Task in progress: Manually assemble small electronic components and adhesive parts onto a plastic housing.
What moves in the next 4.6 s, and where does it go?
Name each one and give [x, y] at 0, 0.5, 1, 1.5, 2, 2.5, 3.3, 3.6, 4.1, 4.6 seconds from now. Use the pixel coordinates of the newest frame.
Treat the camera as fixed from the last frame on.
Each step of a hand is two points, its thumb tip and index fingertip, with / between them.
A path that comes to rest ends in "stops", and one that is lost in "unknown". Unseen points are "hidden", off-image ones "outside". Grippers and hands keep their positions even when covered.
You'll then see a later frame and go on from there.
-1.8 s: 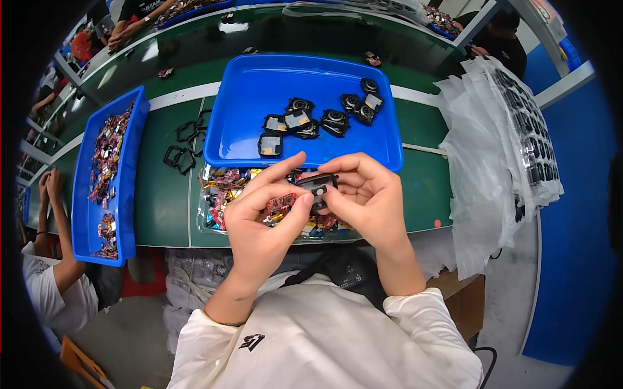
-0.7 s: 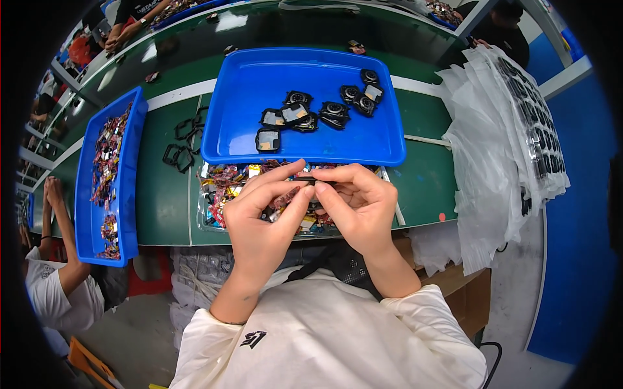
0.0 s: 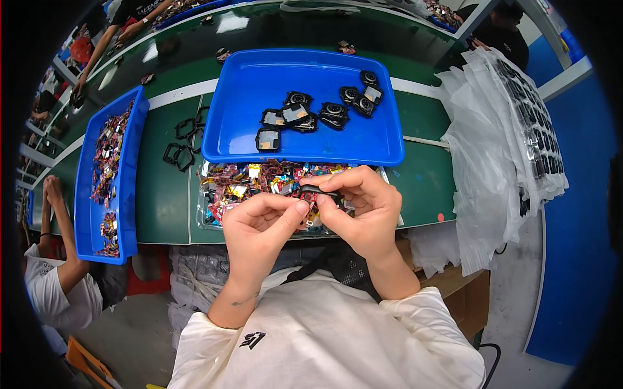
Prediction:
black plastic watch housing: [321, 193] [315, 197] [324, 219] [424, 66] [346, 55] stops
red circuit board with wired battery: [309, 200] [314, 214] [317, 230] [336, 118] [346, 52] stops
red circuit board with wired battery: hidden hidden hidden hidden hidden [298, 198] [305, 219] [294, 232] [278, 233] [288, 232]
left hand: [301, 208]/[300, 204] [304, 217]/[303, 209] [310, 233]/[315, 217] [259, 197]/[259, 177] [279, 170]/[280, 164] [290, 209]/[283, 200] [309, 235]/[305, 213] [309, 236]/[305, 219] [299, 228]/[299, 226] [304, 230]/[305, 225]
right hand: [320, 199]/[324, 188] [323, 220]/[316, 206] [338, 240]/[329, 237] [420, 68]/[430, 70] [385, 99]/[385, 91] [310, 201]/[313, 193] [324, 212]/[319, 208] [325, 214]/[322, 209] [327, 223]/[321, 211] [323, 227]/[320, 233]

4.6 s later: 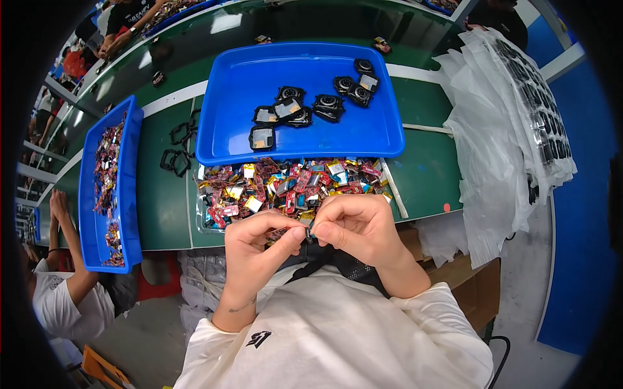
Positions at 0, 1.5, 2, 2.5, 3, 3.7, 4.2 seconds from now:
black plastic watch housing: [328, 102] [343, 115] [289, 187] [286, 188] [296, 185] [307, 195] [304, 198]
red circuit board with wired battery: [284, 233] [227, 236] [244, 216] [244, 212] [262, 210] [284, 209] [285, 215]
left hand: [301, 230]/[302, 225] [270, 223]/[269, 218] [281, 192]/[280, 188] [282, 187]/[281, 187] [292, 199]/[288, 186] [289, 214]/[286, 205] [296, 211]/[281, 199]
right hand: [319, 227]/[317, 233] [347, 112]/[333, 92] [297, 188]/[295, 166] [296, 193]/[296, 170] [310, 181]/[315, 161] [312, 198]/[311, 184] [307, 205]/[314, 186]

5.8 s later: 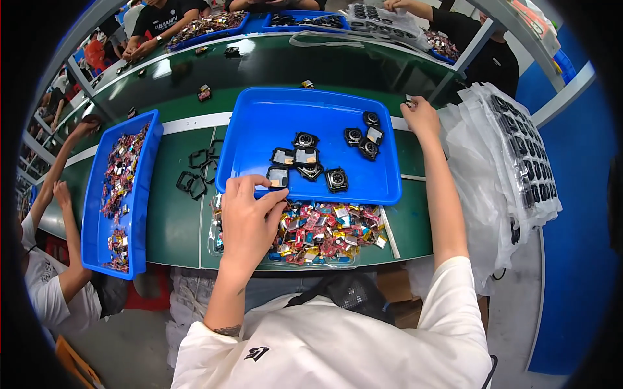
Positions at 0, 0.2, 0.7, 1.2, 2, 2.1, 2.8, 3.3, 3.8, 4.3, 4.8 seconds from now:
black plastic watch housing: [336, 180] [336, 180] [336, 180] [336, 180] [336, 180] [336, 180] [336, 183] [345, 186] [320, 226] [318, 226] [329, 230]
red circuit board with wired battery: hidden hidden [311, 251] [312, 255] [309, 259] [307, 258] [285, 258] [280, 247] [295, 237] [297, 240] [318, 241]
left hand: [278, 203]/[281, 190] [277, 212]/[279, 204] [289, 247]/[292, 244] [305, 264]/[299, 257] [313, 264]/[312, 258] [314, 263]/[312, 259] [298, 259]/[297, 255] [299, 242]/[299, 238] [310, 231]/[310, 224] [311, 229]/[311, 225] [304, 248]/[303, 240]
right hand: [404, 105]/[413, 102] [372, 147]/[369, 130] [319, 249]/[318, 246] [327, 261]/[322, 248] [334, 263]/[329, 267] [332, 259]/[328, 266] [342, 192]/[328, 180] [351, 181]/[345, 169] [322, 233]/[317, 210] [322, 229]/[317, 214] [323, 231]/[325, 221]

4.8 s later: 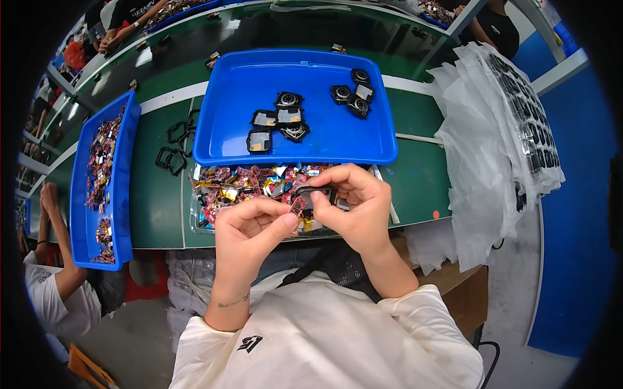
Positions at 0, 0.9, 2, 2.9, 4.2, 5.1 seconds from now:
black plastic watch housing: [316, 194] [313, 220] [408, 60] stops
red circuit board with wired battery: [300, 206] [309, 234] [408, 58] stops
red circuit board with wired battery: hidden hidden hidden [328, 172] [309, 209] [294, 225]
left hand: [290, 217]/[288, 209] [301, 236]/[300, 214] [277, 189]/[276, 179] [295, 199]/[286, 177] [284, 217]/[279, 196] [308, 235]/[300, 215]
right hand: [311, 196]/[312, 185] [327, 235]/[315, 228] [366, 99]/[364, 101] [329, 203]/[333, 168] [318, 213]/[312, 185] [317, 217]/[313, 206]

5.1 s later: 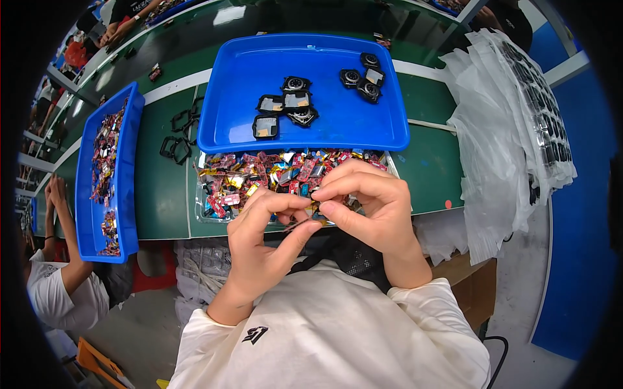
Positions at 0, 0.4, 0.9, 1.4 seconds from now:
red circuit board with wired battery: [300, 214] [283, 225] [285, 222] [290, 218]
left hand: [315, 224]/[306, 204] [303, 223]/[303, 214] [307, 223]/[307, 216] [309, 222]/[311, 214]
right hand: [324, 206]/[319, 194] [330, 215]/[323, 205] [325, 204]/[329, 192] [367, 62]/[361, 49]

